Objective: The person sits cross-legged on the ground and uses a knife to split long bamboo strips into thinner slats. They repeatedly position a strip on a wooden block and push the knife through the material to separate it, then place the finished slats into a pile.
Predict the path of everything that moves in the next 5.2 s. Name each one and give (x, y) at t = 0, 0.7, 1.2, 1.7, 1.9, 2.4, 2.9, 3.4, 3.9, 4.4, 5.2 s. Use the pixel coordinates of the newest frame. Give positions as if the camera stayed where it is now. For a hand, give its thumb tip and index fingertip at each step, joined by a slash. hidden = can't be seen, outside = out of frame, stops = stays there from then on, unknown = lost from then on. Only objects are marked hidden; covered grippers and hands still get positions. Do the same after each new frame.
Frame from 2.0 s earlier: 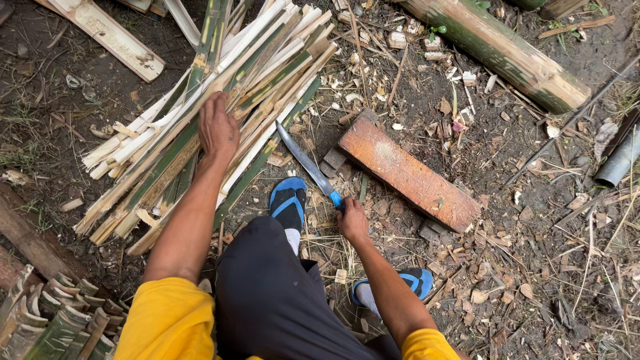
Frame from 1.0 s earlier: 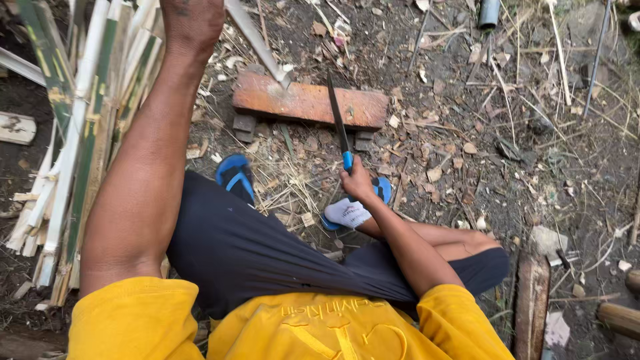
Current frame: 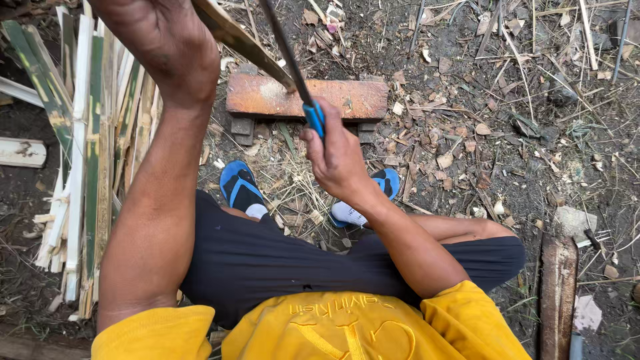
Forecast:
knife with blue handle: (292, 65) (277, 71) (275, 73) (285, 89) (271, 94) (279, 95) (294, 102) (271, 71) (252, 72) (267, 79) (289, 106)
long split bamboo strip: (240, 42) (227, 48) (212, 40) (203, 35) (178, 32) (177, 41) (173, 43) (182, 50) (204, 59) (207, 59) (179, 63)
right hand: (307, 129)/(313, 99) (293, 130)/(300, 109) (295, 123)/(304, 113) (299, 133)/(305, 126) (282, 127)/(290, 119) (287, 129)/(294, 123) (298, 136)/(307, 129) (302, 134)/(307, 114) (285, 136)/(290, 104) (290, 132)/(299, 118) (298, 136)/(306, 126)

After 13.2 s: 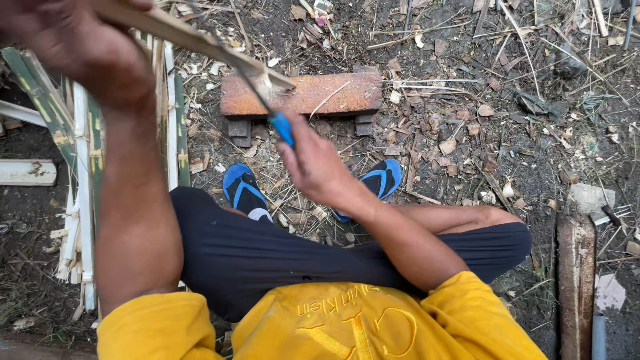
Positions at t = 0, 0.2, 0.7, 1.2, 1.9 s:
knife with blue handle: (252, 86) (241, 77) (219, 83) (255, 75) (298, 90)
right hand: (285, 144)/(285, 115) (268, 135)/(270, 111) (269, 133)/(272, 116) (274, 124)/(281, 112) (308, 125)/(316, 121)

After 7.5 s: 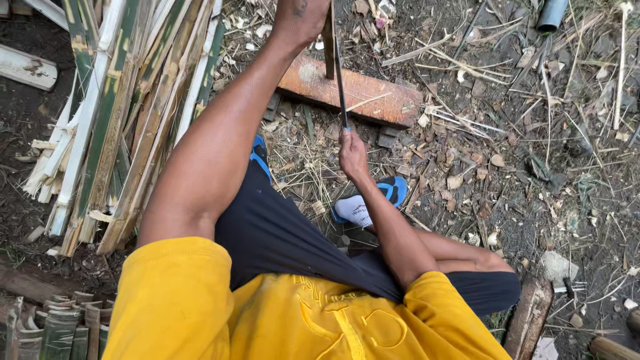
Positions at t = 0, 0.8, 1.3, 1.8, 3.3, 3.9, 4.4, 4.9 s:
knife with blue handle: (339, 80) (330, 99) (319, 73) (234, 99) (234, 106) (354, 28) (355, 95) (357, 55)
long split bamboo strip: (329, 38) (286, 24) (250, 12) (31, 230) (9, 275) stops
long split bamboo strip: hidden hidden hidden hidden (173, 98) (219, 9) hidden hidden
right hand: (345, 132)/(343, 147) (338, 138)/(337, 147) (337, 135)/(334, 146) (310, 168)/(296, 160) (305, 171)/(301, 175) (340, 119)/(345, 118) (353, 151)/(357, 148) (361, 131)/(369, 110)

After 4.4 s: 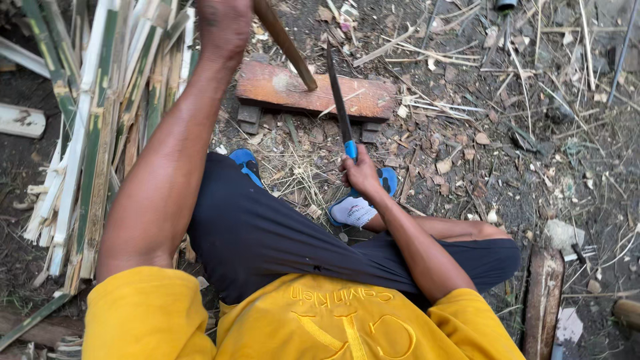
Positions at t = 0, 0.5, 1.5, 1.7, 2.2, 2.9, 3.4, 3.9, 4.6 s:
knife with blue handle: (338, 102) (322, 65) (293, 44) (302, 52) (286, 48) (280, 71) (286, 86) (306, 84) (314, 110)
long split bamboo strip: hidden hidden (297, 47) (290, 35) (270, 28) (265, 26) (235, 21) (238, 30) (228, 34)
right hand: (344, 156)/(348, 153) (338, 136)/(343, 115) (322, 118)/(331, 102) (321, 118)/(331, 100) (315, 114)/(324, 98) (305, 118)/(313, 107) (298, 116)/(305, 106) (317, 129)/(325, 125) (319, 143)/(326, 137)

